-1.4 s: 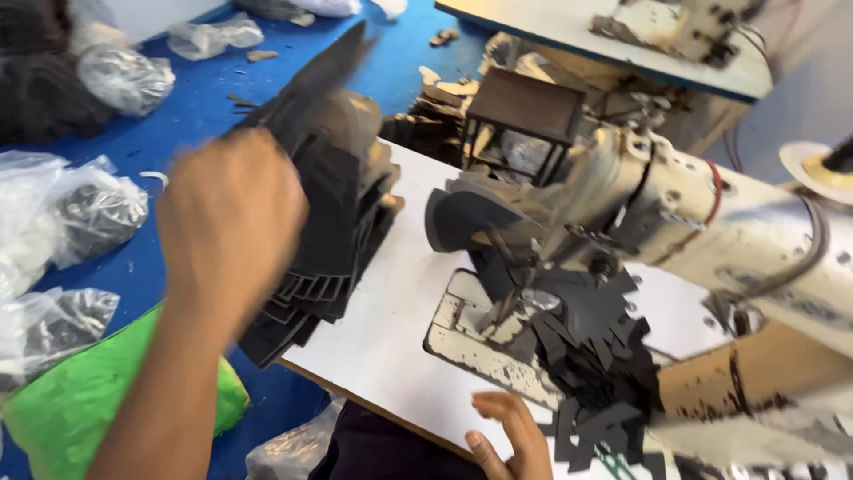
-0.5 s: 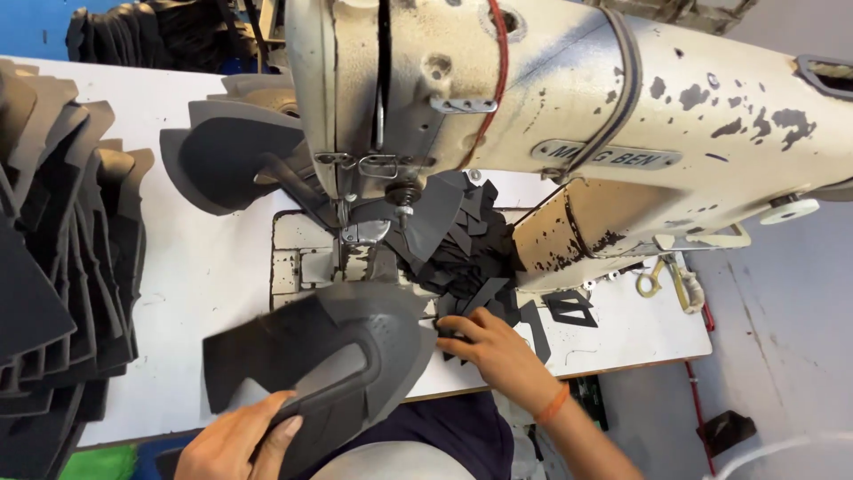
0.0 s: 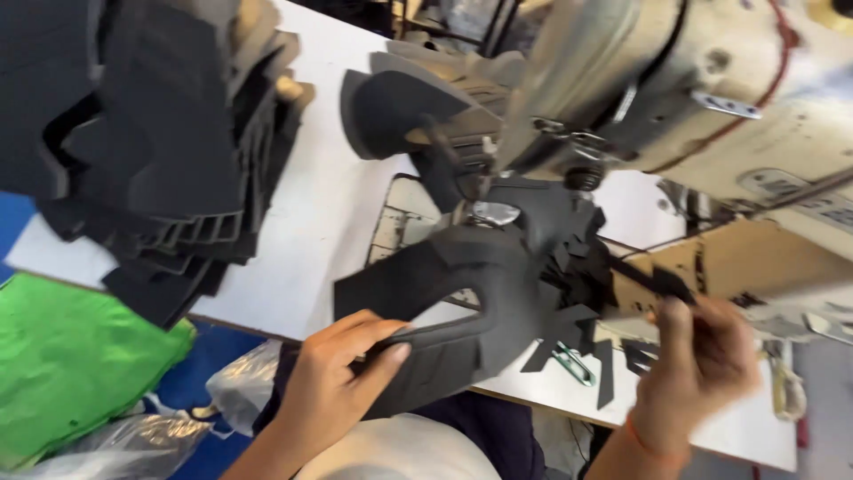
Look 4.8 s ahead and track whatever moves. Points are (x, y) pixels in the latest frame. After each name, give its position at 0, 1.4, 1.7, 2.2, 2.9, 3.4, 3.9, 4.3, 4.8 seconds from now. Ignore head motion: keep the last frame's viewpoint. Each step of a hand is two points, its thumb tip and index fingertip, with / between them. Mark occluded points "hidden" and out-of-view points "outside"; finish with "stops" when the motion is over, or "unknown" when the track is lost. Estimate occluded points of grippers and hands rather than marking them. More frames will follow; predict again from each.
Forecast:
black and grey shoe upper: (446, 313) (469, 340) (464, 344) (477, 340) (513, 352) (510, 266) (474, 233) (476, 236) (484, 231)
small black strip: (653, 280) (487, 385) (481, 386) (497, 385) (514, 397) (502, 237) (464, 222) stops
left hand: (401, 347)/(402, 329) (444, 405)/(443, 380) (450, 411)/(453, 390) (469, 398)/(476, 382) (487, 402)/(486, 389) (491, 244)/(486, 237) (467, 184)/(463, 190) (466, 182)/(465, 189) (466, 195)/(465, 193)
right hand: (659, 305)/(673, 306) (476, 402)/(487, 379) (489, 402)/(493, 382) (503, 396)/(501, 364) (504, 409)/(515, 385) (513, 266)/(525, 235) (497, 224)/(490, 184) (501, 227)/(487, 182) (651, 267)/(685, 241)

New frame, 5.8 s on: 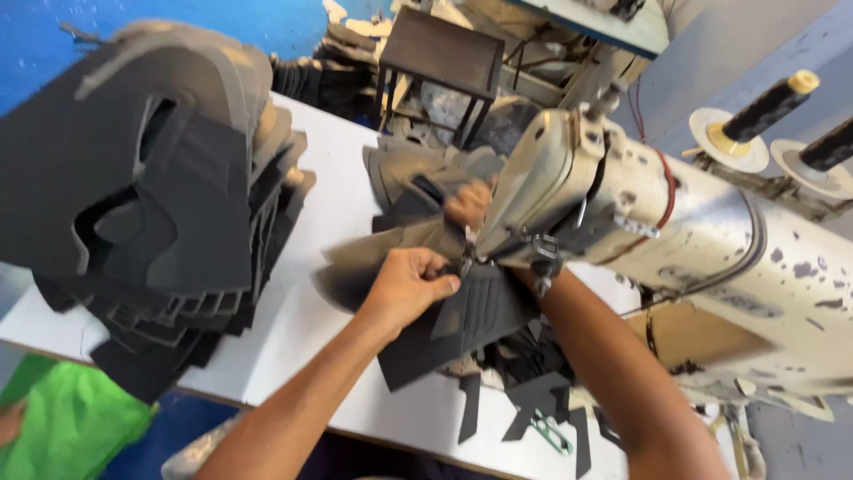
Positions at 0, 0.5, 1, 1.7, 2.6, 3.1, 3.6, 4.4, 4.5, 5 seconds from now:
black and grey shoe upper: (467, 313) (467, 323) (465, 315) (458, 313) (449, 285) (451, 273) (449, 277) (457, 258) (457, 257) (438, 295)
small black strip: (452, 307) (451, 310) (451, 307) (450, 294) (453, 253) hidden hidden hidden hidden hidden
black and grey shoe upper: (386, 251) (441, 191) stops
left hand: (455, 282)/(451, 276) (454, 288)/(446, 287) (454, 282)/(450, 283) (450, 300)/(449, 291) (456, 274)/(463, 252) (456, 291)/(447, 268) (453, 269)/(436, 257) (461, 257)/(445, 244) (461, 258)/(444, 246) (453, 252)/(445, 228)
right hand: (456, 230)/(446, 203) (518, 313)/(515, 322) (448, 335)/(471, 311) (453, 325)/(475, 297) (473, 295)/(484, 282) (484, 305)/(490, 298) (467, 316)/(482, 285) (471, 307)/(491, 280) (472, 307)/(492, 280) (503, 305)/(507, 294)

